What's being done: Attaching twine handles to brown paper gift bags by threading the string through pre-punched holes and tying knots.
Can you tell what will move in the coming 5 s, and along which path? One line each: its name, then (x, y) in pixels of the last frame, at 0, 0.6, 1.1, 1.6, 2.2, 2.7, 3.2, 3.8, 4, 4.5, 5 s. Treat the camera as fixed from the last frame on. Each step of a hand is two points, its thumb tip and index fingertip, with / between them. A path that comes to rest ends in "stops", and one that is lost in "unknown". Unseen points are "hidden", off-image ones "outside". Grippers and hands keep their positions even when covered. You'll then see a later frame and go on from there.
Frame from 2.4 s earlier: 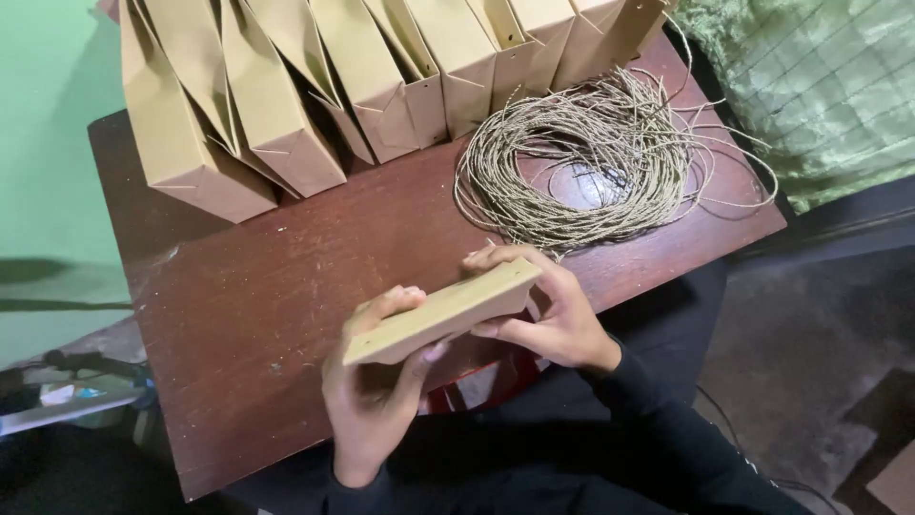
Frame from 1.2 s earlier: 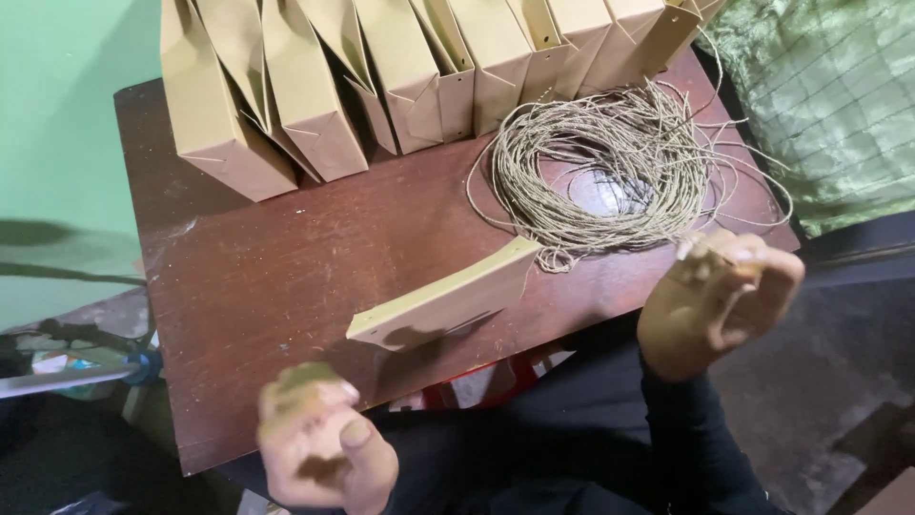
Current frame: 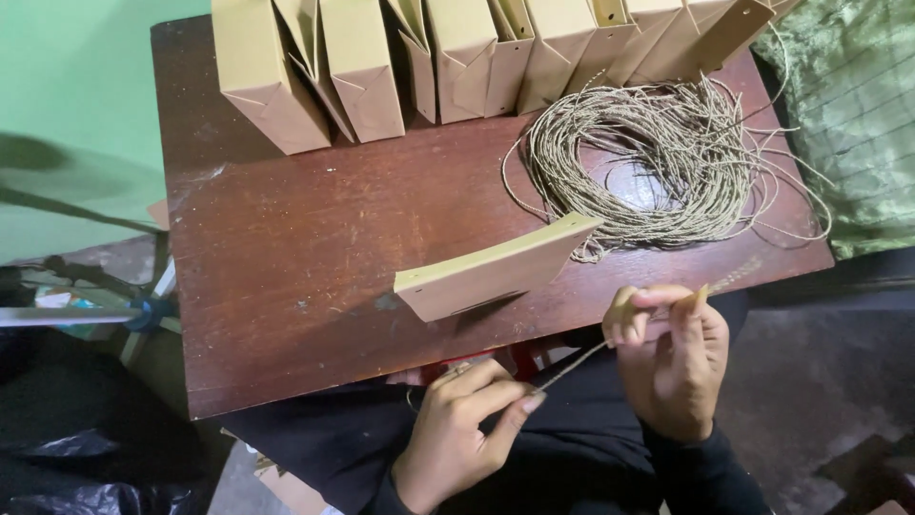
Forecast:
brown paper gift bag with window: (493, 272) (493, 272) (493, 272) (493, 272) (471, 288) (482, 302) (505, 318) (508, 327) (500, 326) (507, 321) (515, 326)
single strand of twine: (569, 369) (489, 378) (491, 373) (512, 331) (448, 312) (457, 334) (466, 359) (478, 405) (485, 405) (379, 365) (357, 420)
left hand: (536, 397)/(533, 400) (514, 381)/(526, 392) (516, 382)/(523, 386) (408, 381)/(415, 393) (434, 307)/(423, 315) (443, 332)/(439, 331) (451, 366)/(455, 333) (429, 371)/(443, 370) (421, 368)/(431, 358) (216, 404)/(225, 371) (470, 367)/(497, 311)
right hand: (690, 303)/(634, 307) (512, 419)/(526, 412) (496, 379)/(495, 380) (542, 330)/(531, 306) (468, 298)/(494, 314) (470, 342)/(504, 329) (470, 363)/(523, 353) (438, 382)/(490, 352) (472, 369)/(491, 342) (503, 376)/(520, 356) (502, 379)/(499, 347)

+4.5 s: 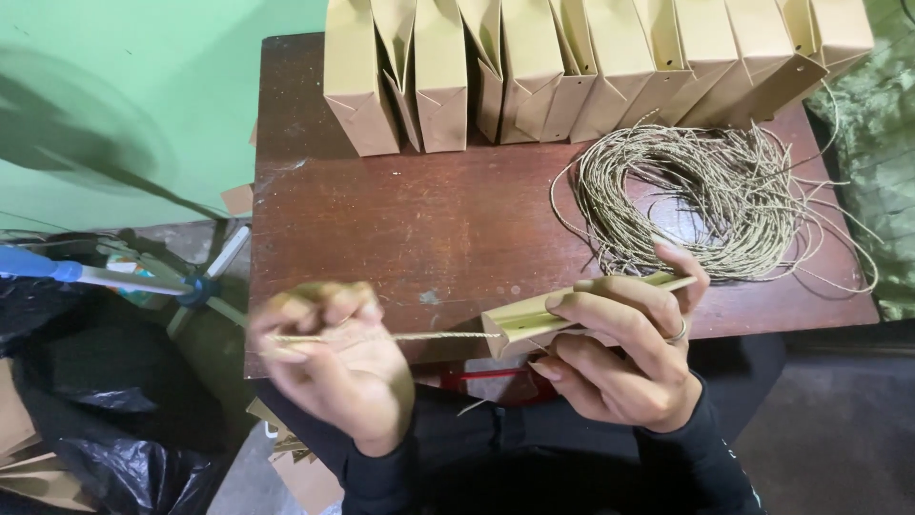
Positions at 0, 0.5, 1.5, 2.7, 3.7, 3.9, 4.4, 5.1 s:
brown paper gift bag with window: (550, 318) (560, 320) (441, 289) (501, 309) (517, 317) (516, 324) (462, 310) (449, 310)
single strand of twine: (436, 336) (419, 372) (518, 314) (479, 368) (492, 385) (500, 400) (592, 329) (671, 314)
left hand: (305, 341)/(307, 321) (524, 339)/(550, 297) (339, 287)/(376, 287) (432, 317)/(455, 302) (466, 363)/(486, 342) (486, 390)/(502, 368) (521, 394)/(524, 378) (544, 392)/(524, 386)
right hand: (547, 359)/(560, 349) (546, 362)/(543, 337) outside/(914, 380) (602, 333)/(611, 352) (604, 341)/(643, 333) (619, 364)/(607, 291) (622, 318)/(598, 323) (874, 249)/(842, 265)

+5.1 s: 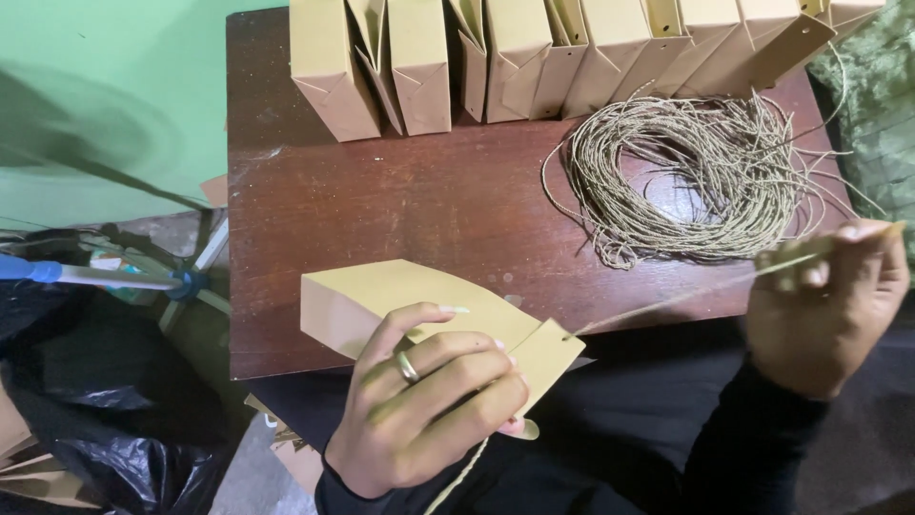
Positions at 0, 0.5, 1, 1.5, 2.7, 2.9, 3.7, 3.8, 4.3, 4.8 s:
brown paper gift bag with window: (429, 312) (430, 321) (414, 323) (426, 329) (421, 323) (420, 324) (429, 327) (429, 333) (504, 349) (590, 338)
single strand of twine: (665, 300) (625, 342) (617, 327) (606, 306) (613, 293) (612, 295) (569, 303) (558, 370) (565, 360) (579, 338)
left hand: (528, 405)/(508, 394) (576, 382)/(558, 412) (569, 389)/(542, 391) (545, 409)/(534, 406) (552, 424)/(503, 416) (547, 421)/(505, 418) (531, 424)/(500, 417) (516, 424)/(471, 427) (457, 450)/(420, 421) (444, 394)/(422, 383)
right hand: (880, 229)/(844, 246) (905, 235)/(883, 238) unknown

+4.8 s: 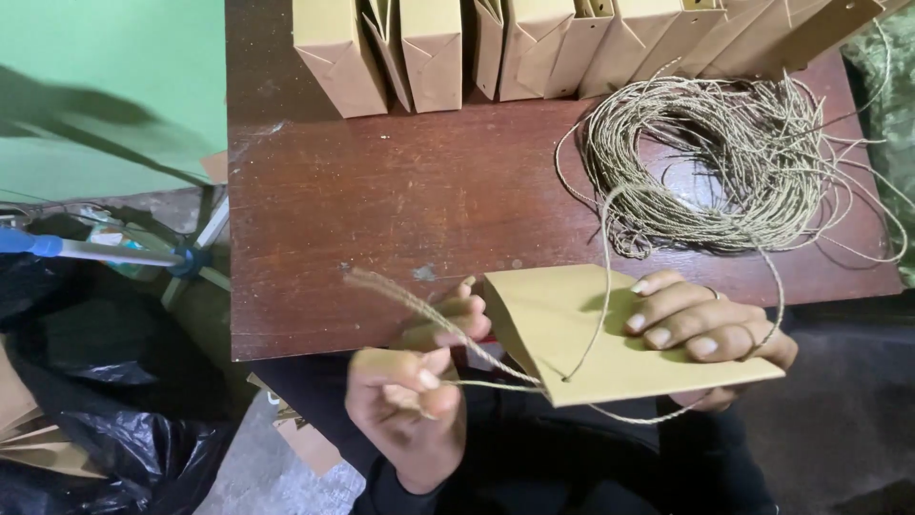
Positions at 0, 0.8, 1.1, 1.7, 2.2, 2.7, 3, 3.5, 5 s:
brown paper gift bag with window: (600, 332) (620, 326) (620, 324) (617, 322) (616, 328) (648, 312) (638, 331) (600, 341) (601, 349)
single strand of twine: (593, 336) (517, 372) (517, 374) (508, 373) (480, 406) (605, 336) (538, 363) (550, 368) (533, 359)
left hand: (449, 392)/(426, 377) (325, 403)/(289, 393) (308, 399)/(285, 397) (246, 472)/(286, 429) (158, 493)/(204, 470) (520, 420)/(511, 421) (568, 401)/(516, 300) (499, 399)/(512, 379) (538, 409)/(504, 381)
right hand: (730, 399)/(700, 350) (713, 387)/(711, 334) (711, 379)/(718, 332) (731, 361)/(706, 325) (741, 320)/(731, 309) (774, 296)/(770, 263) (754, 343)/(749, 310) (692, 360)/(714, 345) (718, 428)/(692, 376)

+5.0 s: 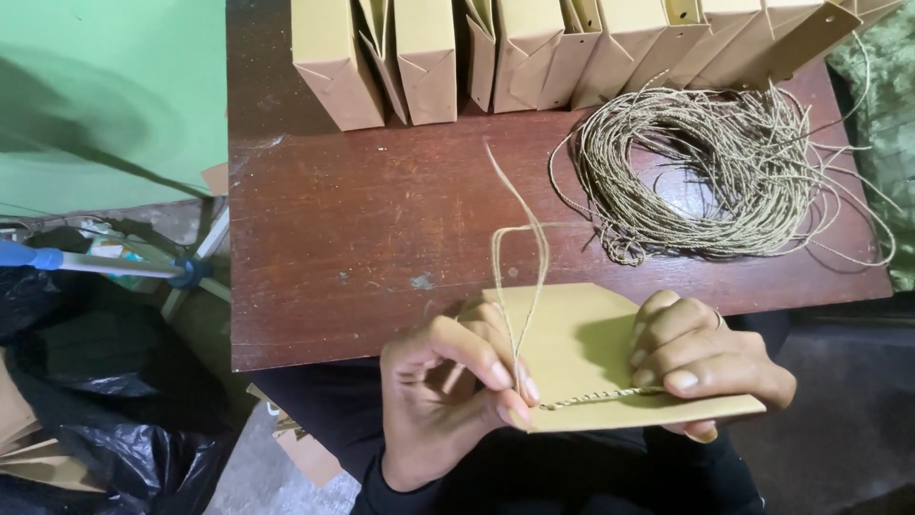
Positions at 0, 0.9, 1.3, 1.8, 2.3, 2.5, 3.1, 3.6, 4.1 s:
brown paper gift bag with window: (593, 355) (601, 361) (595, 373) (588, 364) (559, 324) (557, 316) (584, 286) (593, 218) (554, 234)
single strand of twine: (526, 365) (572, 393) (580, 421) (573, 407) (576, 358) (585, 350) (634, 335) (648, 316) (568, 343)
left hand: (531, 413)/(498, 387) (544, 428)/(552, 413) (545, 446)/(567, 434) (536, 434)/(547, 412) (507, 379)/(499, 374) (517, 387)/(500, 375) (566, 401)/(549, 400) (588, 360)/(581, 359) (604, 403)/(603, 344)
right hand: (709, 431)/(684, 380) (824, 387)/(716, 330) (620, 418)/(574, 387) (607, 380)/(596, 366) (666, 333)/(672, 330) (693, 324)/(679, 319) (752, 288)/(733, 289) (753, 282)/(725, 291) (573, 332)/(581, 326)

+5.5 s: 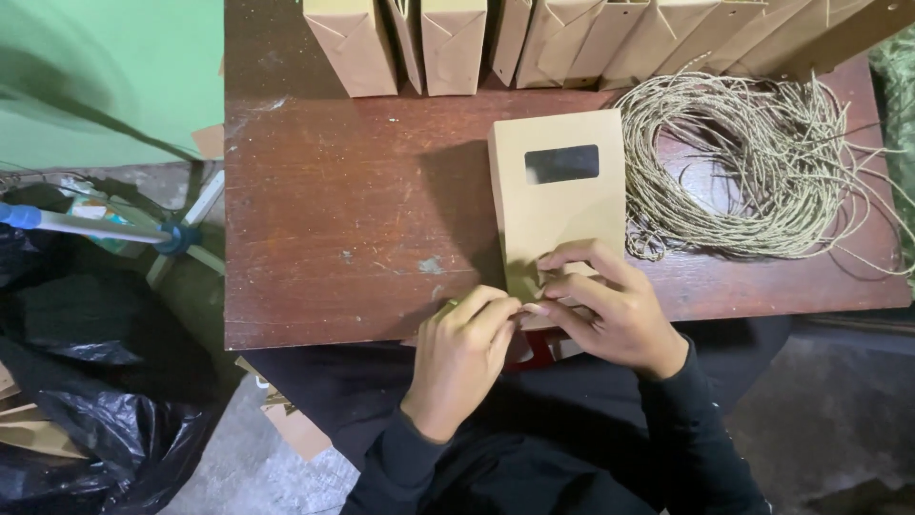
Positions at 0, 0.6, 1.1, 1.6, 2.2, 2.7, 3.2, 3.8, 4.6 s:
single strand of twine: (529, 308) (546, 309) (559, 310) (565, 314) (573, 318) (573, 316) (571, 307) (578, 302) (576, 300)
left hand: (506, 315)/(514, 309) (523, 316)/(530, 312) (527, 318)/(535, 317) (532, 315)/(544, 319) (536, 303)/(545, 326) (534, 310)/(545, 326) (546, 302)/(546, 327) stops
right hand: (540, 300)/(551, 296) (558, 301)/(577, 304) (566, 313)/(583, 315) (569, 318)/(588, 319) (573, 323)/(585, 320) (572, 314)/(590, 318) (573, 307)/(587, 307) (597, 304)/(590, 288) (591, 289)/(590, 297)

